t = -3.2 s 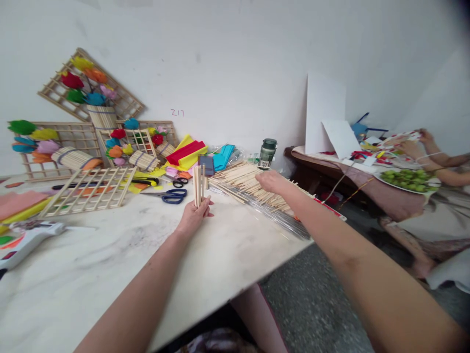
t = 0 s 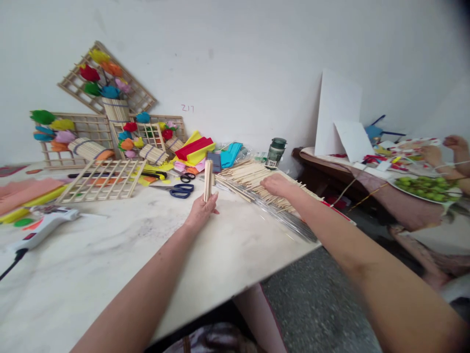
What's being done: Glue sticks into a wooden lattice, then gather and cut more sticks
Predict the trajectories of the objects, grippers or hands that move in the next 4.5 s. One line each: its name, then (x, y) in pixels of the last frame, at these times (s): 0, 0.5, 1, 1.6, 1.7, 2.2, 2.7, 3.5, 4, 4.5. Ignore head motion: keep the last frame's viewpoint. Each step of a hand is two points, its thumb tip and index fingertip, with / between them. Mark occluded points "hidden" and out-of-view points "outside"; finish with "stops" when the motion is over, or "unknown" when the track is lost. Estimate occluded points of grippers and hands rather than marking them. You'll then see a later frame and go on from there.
thin wooden stick: hidden (232, 173) (215, 181) hidden hidden hidden hidden hidden hidden hidden
right hand: (269, 185)/(267, 187) (235, 155)/(239, 157) (213, 164)/(216, 165) (218, 163)/(212, 161) (229, 162)/(224, 160) (273, 190)/(271, 190) (268, 191)/(268, 192) (273, 191)/(270, 192) (271, 192)/(267, 191) (265, 187)/(264, 187)

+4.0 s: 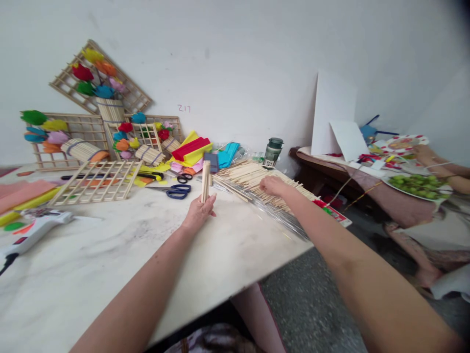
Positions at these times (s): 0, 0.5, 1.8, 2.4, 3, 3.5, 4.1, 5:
thin wooden stick: hidden hidden hidden hidden (252, 163) (213, 185) (210, 183) hidden
right hand: (269, 191)/(264, 191) (263, 187)/(261, 187) (261, 183)/(259, 184) (258, 184)/(257, 184) (258, 145)/(257, 145) (215, 161)/(218, 162) (211, 166)/(213, 168) (208, 168)/(202, 159)

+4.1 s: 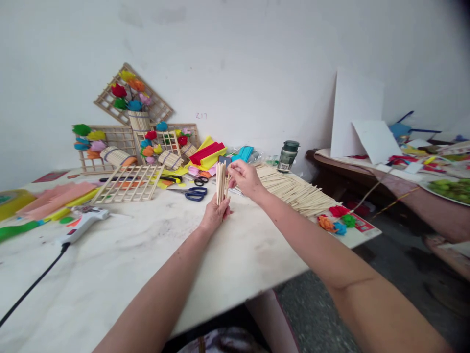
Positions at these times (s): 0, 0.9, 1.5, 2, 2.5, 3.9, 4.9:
right hand: (228, 170)/(229, 171) (225, 172)/(219, 163) (264, 170)/(262, 171) (282, 193)/(276, 193) (282, 196)/(275, 195) (308, 203)/(302, 203) (267, 188)/(268, 187)

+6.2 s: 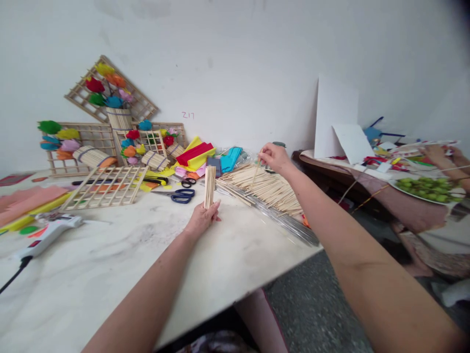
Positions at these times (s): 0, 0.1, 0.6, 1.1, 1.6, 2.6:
thin wooden stick: (254, 176) (250, 175) (225, 189) (217, 198) (214, 189) hidden
left hand: (221, 201)/(215, 214) (222, 201)/(217, 213) (220, 201)/(219, 207) (220, 201)/(218, 211) (220, 203)/(215, 211) (221, 212)/(214, 218)
right hand: (258, 154)/(259, 155) (256, 151)/(258, 153) (229, 165)/(232, 166) (215, 175)/(217, 173) (214, 175)/(212, 172) (190, 175)/(202, 182)

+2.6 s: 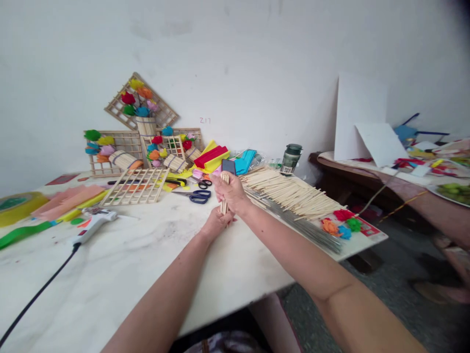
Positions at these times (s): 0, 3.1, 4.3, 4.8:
bundle of wooden sticks: (225, 194) (223, 184) stops
left hand: (237, 212)/(231, 218) (232, 189)/(224, 198) stops
right hand: (211, 176)/(220, 183) (273, 183)/(277, 184) unknown

